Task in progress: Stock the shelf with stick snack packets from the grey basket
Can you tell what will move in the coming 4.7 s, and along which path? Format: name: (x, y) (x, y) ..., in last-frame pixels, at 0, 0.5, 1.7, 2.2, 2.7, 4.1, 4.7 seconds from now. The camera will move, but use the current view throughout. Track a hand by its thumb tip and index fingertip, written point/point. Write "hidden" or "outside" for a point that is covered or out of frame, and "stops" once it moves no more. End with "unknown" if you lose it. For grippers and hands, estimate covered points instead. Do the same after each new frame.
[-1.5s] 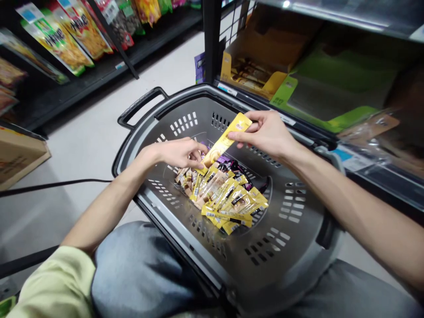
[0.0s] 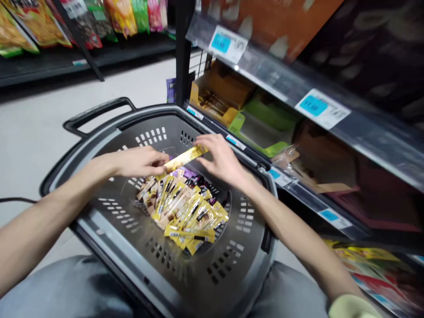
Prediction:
yellow stick snack packet: (185, 158) (173, 167) hidden hidden hidden hidden hidden
beige stick snack packet: hidden hidden hidden hidden hidden (155, 178) (169, 132)
left hand: (165, 172)/(157, 174) (167, 162)/(160, 170) (154, 154)/(156, 156) (149, 160)/(151, 159) (147, 159)/(144, 157) (156, 155)/(150, 156) (153, 153)/(155, 135)
right hand: (196, 159)/(191, 145) (185, 172)/(185, 172) (224, 99)/(223, 92) (209, 110)/(216, 105) (177, 187)/(174, 186) (159, 175)/(155, 170) (173, 122)/(173, 125)

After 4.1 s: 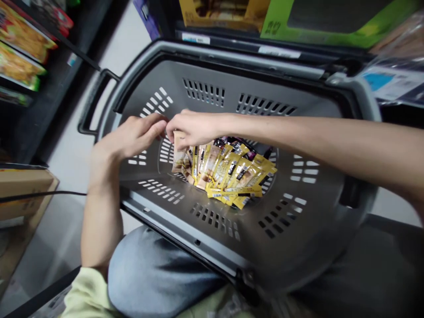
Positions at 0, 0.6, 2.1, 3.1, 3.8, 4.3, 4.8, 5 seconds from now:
beige stick snack packet: (179, 152) (169, 90) (157, 102) (160, 110) (159, 105) (160, 94) (160, 89) (165, 89)
left hand: (167, 126)/(166, 130) (163, 126)/(157, 102) (158, 115)/(154, 121) (154, 110)/(153, 122) (153, 110)/(153, 116) (168, 124)/(152, 110) (151, 116)/(156, 100) (161, 119)/(160, 101)
right hand: (182, 148)/(176, 144) (166, 70)/(169, 75) (161, 119)/(163, 108) (153, 113)/(164, 116) (158, 115)/(161, 113) (158, 105)/(164, 104) (156, 109)/(156, 98) (150, 104)/(157, 102)

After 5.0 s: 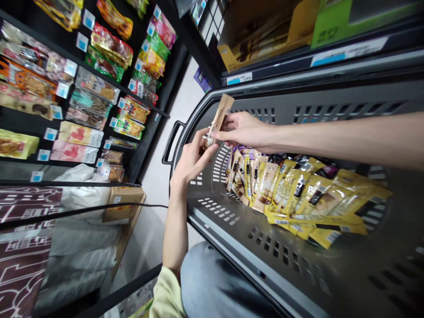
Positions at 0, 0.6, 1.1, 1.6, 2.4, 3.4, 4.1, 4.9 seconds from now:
beige stick snack packet: (217, 123) (227, 120) (224, 122) (225, 113) (230, 113) (229, 106) (224, 109) (226, 110)
left hand: (216, 146)/(214, 132) (228, 161)/(220, 129) (225, 161)/(219, 130) (209, 144)/(215, 130) (213, 146)/(212, 132) (203, 136)/(204, 130) (208, 138)/(205, 129) (212, 141)/(213, 130)
right hand: (208, 136)/(212, 133) (216, 109)/(226, 118) (216, 116)/(227, 121) (222, 118)/(226, 119) (214, 145)/(215, 133) (211, 132)/(211, 131) (215, 115)/(218, 128) (215, 133)/(212, 136)

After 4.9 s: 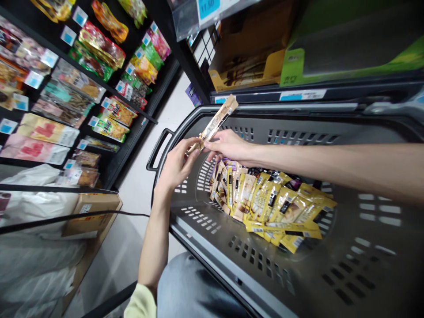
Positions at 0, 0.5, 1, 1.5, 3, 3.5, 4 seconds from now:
beige stick snack packet: (213, 125) (204, 135) (204, 137) (205, 140) (201, 157) (206, 144) (195, 133)
left hand: (199, 152)/(201, 142) (198, 151)/(194, 158) (197, 152)/(190, 162) (198, 152)/(195, 157) (200, 155)/(196, 163) (201, 153)/(198, 152) (183, 140)/(176, 137)
right hand: (202, 145)/(200, 147) (197, 158)/(196, 160) (196, 158)/(195, 159) (201, 153)/(201, 155) (197, 159)/(199, 160) (205, 141)/(206, 144) (208, 126)/(212, 128)

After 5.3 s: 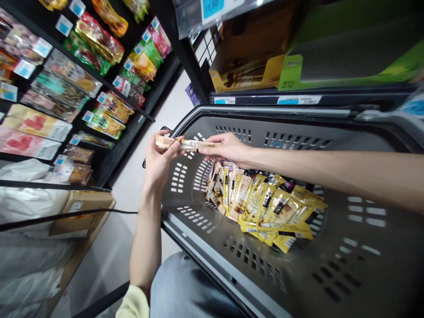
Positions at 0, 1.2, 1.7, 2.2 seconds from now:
beige stick snack packet: (187, 144) (187, 144) (188, 145) (195, 136)
left hand: (182, 141)/(170, 133) (170, 133)/(171, 135) (156, 130)/(178, 143) (186, 144)/(184, 138)
right hand: (198, 151)/(198, 148) (197, 149)/(199, 147) (201, 145)/(200, 139) (201, 137)/(200, 120)

